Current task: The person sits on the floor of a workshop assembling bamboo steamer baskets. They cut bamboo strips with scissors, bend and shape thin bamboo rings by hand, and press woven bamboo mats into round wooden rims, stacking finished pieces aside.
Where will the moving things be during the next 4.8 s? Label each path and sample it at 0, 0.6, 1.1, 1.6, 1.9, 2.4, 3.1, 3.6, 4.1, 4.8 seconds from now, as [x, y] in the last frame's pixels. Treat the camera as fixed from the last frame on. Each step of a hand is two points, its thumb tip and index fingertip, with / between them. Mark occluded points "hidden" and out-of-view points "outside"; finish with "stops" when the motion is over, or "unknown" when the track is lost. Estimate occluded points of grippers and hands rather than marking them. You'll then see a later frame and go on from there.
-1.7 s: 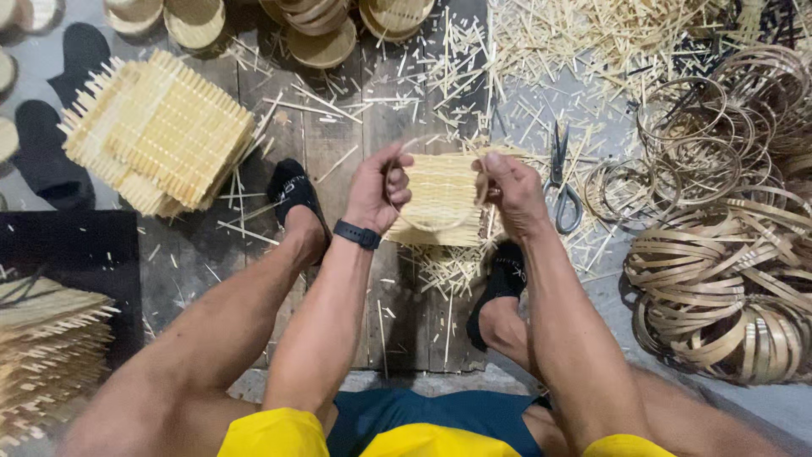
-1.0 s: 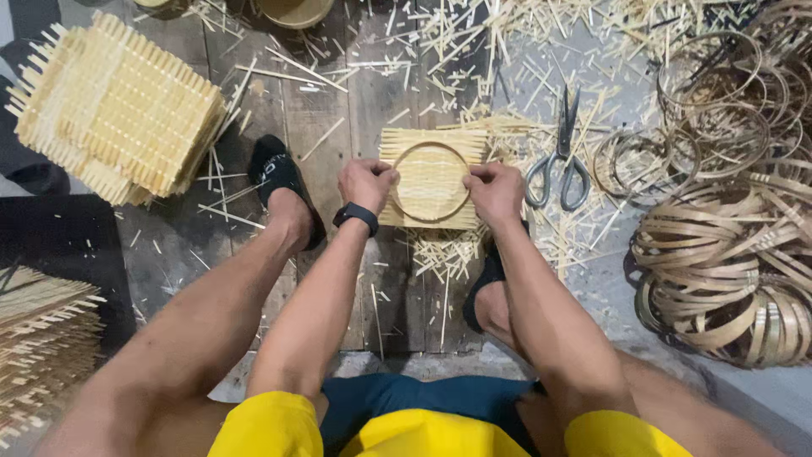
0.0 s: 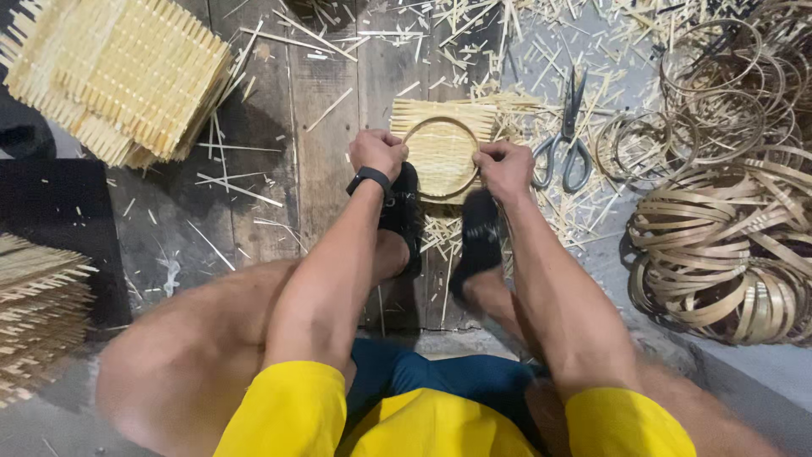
large metal scissors: [566, 137] [566, 137] [566, 137] [566, 137] [566, 137] [566, 137] [559, 150] [543, 168] [522, 175] [508, 162]
woven bamboo mat: [441, 151] [450, 155] [454, 160] [453, 160] [443, 172] [461, 132] [467, 136] [473, 141] [475, 152] [454, 124]
thin bamboo ring: [440, 157] [446, 166] [449, 171] [449, 168] [441, 175] [451, 147] [438, 153] [446, 152] stops
left hand: [402, 151]/[397, 146] [454, 135]/[455, 123] [452, 131]/[451, 128] [450, 127]/[445, 130] [449, 129]/[437, 135] [449, 148]/[450, 124] [455, 164]/[435, 119] [451, 175]/[431, 130] [449, 175]/[438, 135] [444, 178]/[458, 136]
right hand: [476, 155]/[482, 149] [436, 197]/[431, 216] [433, 203]/[430, 217] [449, 197]/[444, 210] [467, 153]/[469, 166] [652, 81]/[648, 101] [539, 180]/[560, 167] [510, 193]/[511, 197] [509, 200]/[534, 195] [524, 179]/[537, 170]

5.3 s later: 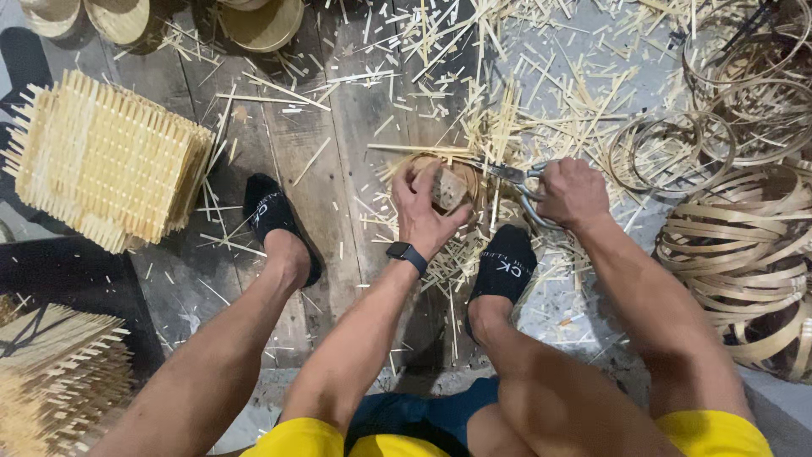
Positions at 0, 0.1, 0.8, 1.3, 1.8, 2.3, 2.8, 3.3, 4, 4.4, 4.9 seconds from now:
large metal scissors: [510, 174] [510, 174] [514, 177] [509, 176] [497, 167] [501, 172] [505, 168] [501, 175] [562, 144] stops
round wooden mold with block handle: [443, 188] [443, 188] [442, 185] [444, 187] [443, 183] [442, 182] [439, 182] [440, 185] [451, 206] [447, 196] [439, 205]
thin bamboo ring: [439, 188] [440, 188] [438, 183] [440, 185] [443, 183] [442, 182] [438, 182] [437, 185] [451, 196] [445, 201] [438, 206]
left hand: [460, 208]/[445, 166] [463, 208]/[446, 163] [448, 217]/[440, 159] [438, 215]/[459, 171] [454, 211]/[452, 165] [449, 207]/[459, 173] [438, 213]/[453, 179] [429, 212]/[443, 208] [450, 169]/[451, 159] [419, 178]/[427, 180] [416, 214]/[428, 209]
right hand: [535, 190]/[554, 179] [531, 189]/[553, 175] [534, 188]/[551, 172] [526, 191]/[549, 175] [519, 190]/[542, 173] [526, 185]/[543, 178] [536, 185]/[548, 174] [526, 190]/[542, 184] [478, 192]/[483, 184] [477, 201]/[475, 205] [466, 211]/[472, 217]

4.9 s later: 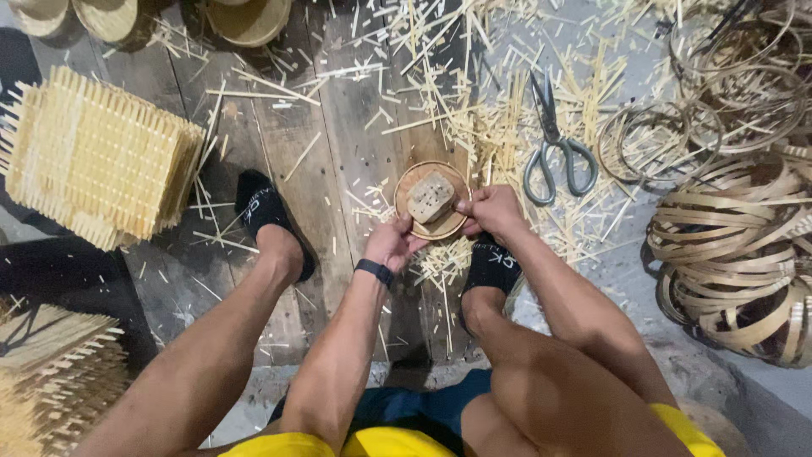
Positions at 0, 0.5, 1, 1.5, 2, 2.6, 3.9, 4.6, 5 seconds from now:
round wooden mold with block handle: [431, 199] [447, 188] [471, 191] [440, 179] [422, 168] [420, 167] hidden hidden hidden
woven bamboo mat: hidden [431, 178] [345, 59] outside stops
thin bamboo ring: [431, 201] [431, 181] [341, 58] hidden hidden hidden hidden hidden hidden
woven bamboo mat: [121, 152] [121, 152] [121, 152] [121, 152] [121, 152] [4, 81] [418, 187] stops
thin bamboo ring: hidden hidden hidden hidden hidden hidden hidden [743, 131] [545, 156]
thin bamboo ring: hidden hidden hidden hidden hidden hidden hidden [726, 135] [736, 180]
left hand: [409, 208]/[421, 204] [431, 180]/[427, 165] [270, 40]/[301, 54] [424, 148]/[416, 162] [254, 141]/[216, 109] [39, 110]/[30, 95] [343, 183]/[324, 169] [551, 194]/[542, 160] [536, 170]/[550, 159]
right hand: [459, 205]/[465, 211] [451, 191]/[455, 196] [500, 180]/[480, 182] [471, 181]/[448, 170] [448, 178]/[448, 179] [468, 171]/[461, 183] [642, 189]/[662, 161] [733, 148]/[731, 147] [761, 247]/[763, 234]

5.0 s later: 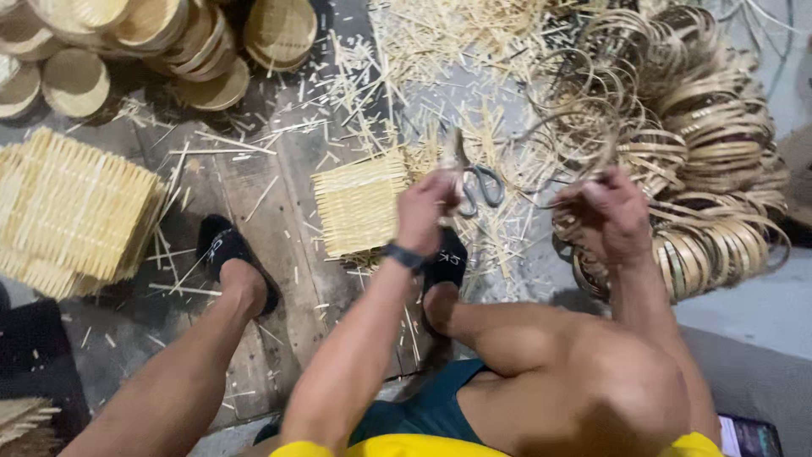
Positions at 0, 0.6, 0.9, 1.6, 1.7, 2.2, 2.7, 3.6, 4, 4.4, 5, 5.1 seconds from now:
thin bamboo ring: [453, 165] [458, 250] [430, 270] [358, 176] [351, 184] [365, 199] [367, 206] [368, 206] [371, 209] [373, 205] [376, 213] [376, 213]
thin bamboo ring: [568, 155] [634, 198] stops
left hand: [448, 175]/[458, 168] [427, 210]/[428, 208] [372, 179]/[383, 217] [284, 160]/[312, 168] [290, 160]/[307, 170] [320, 155]/[313, 179] [334, 210]/[329, 207] [338, 208]/[328, 203] [337, 206]/[332, 206] [360, 180]/[357, 173] [372, 172]/[368, 181] [372, 173]/[367, 182]
right hand: [595, 192]/[593, 184] [468, 218]/[471, 191] [406, 228]/[401, 220] [405, 146]/[386, 151] [416, 144]/[393, 161] [395, 152]/[402, 175] [395, 194]/[400, 186] [395, 192]/[400, 185] [400, 195]/[403, 188] [382, 227]/[386, 243] [394, 188]/[400, 192] [393, 188]/[400, 193]

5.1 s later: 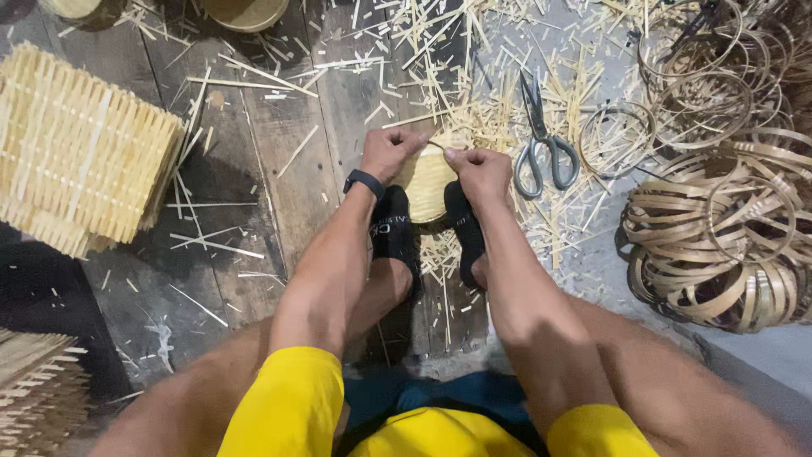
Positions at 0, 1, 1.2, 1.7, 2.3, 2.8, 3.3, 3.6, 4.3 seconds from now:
large metal scissors: [539, 137] [539, 137] [531, 134] [528, 165] [511, 170] [494, 165] [495, 163] [494, 160] [483, 160]
round wooden mold with block handle: hidden [408, 173] [413, 176] [429, 173] [441, 181] [434, 182] stops
woven bamboo mat: [426, 182] [439, 169] [444, 164] [424, 139] [433, 147] [420, 152] [418, 145] hidden hidden
thin bamboo ring: [426, 182] [408, 175] [411, 177] [427, 173] [437, 179] [434, 184] stops
left hand: [429, 132]/[420, 141] [413, 216]/[419, 193] [432, 198]/[400, 153] [427, 207]/[448, 155] [424, 201]/[450, 166] [455, 200]/[444, 166] [446, 197]/[441, 163] [446, 200]/[429, 158] [423, 200]/[417, 159]
right hand: [451, 154]/[458, 161] [540, 178]/[559, 159] [520, 178]/[550, 147] [520, 198]/[528, 186] [522, 183]/[537, 169] [505, 183]/[526, 165] [503, 181]/[526, 161] [509, 174]/[527, 162] [494, 180]/[515, 156]

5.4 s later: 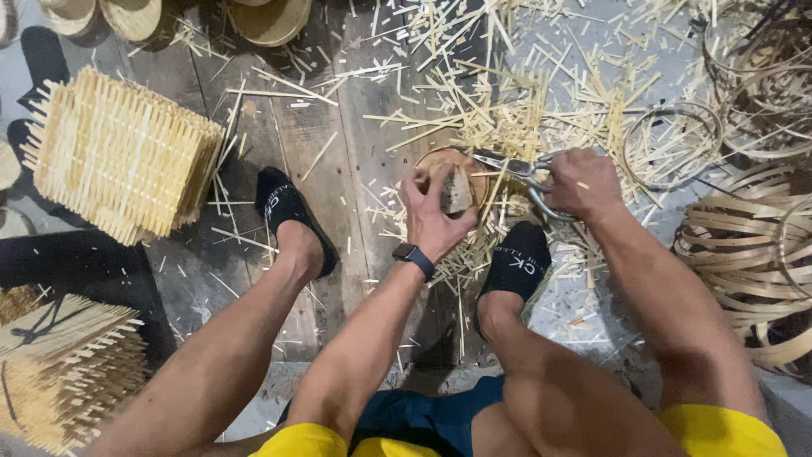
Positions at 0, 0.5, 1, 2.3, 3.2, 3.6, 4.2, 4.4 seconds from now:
large metal scissors: [519, 168] [517, 168] [557, 143] [566, 137] stops
round wooden mold with block handle: [450, 185] [450, 186] [451, 194] [441, 216] [459, 201] [497, 192] [465, 186] [456, 180]
woven bamboo mat: hidden hidden hidden hidden [441, 191] [391, 89] outside outside
thin bamboo ring: [450, 184] [449, 186] [450, 192] [441, 216] [445, 195] [391, 89] outside outside
left hand: [469, 210]/[447, 163] [455, 221]/[467, 172] [449, 212]/[451, 169] [412, 223]/[425, 218] [444, 182]/[441, 174] [328, 43]/[349, 62] [446, 167]/[439, 178] [428, 167]/[426, 163]
right hand: [535, 189]/[562, 174] [527, 190]/[556, 173] [557, 172]/[588, 163] [473, 219]/[474, 220] [457, 217]/[473, 199] [528, 198]/[505, 169] [502, 186]/[475, 171] [479, 178]/[471, 181]

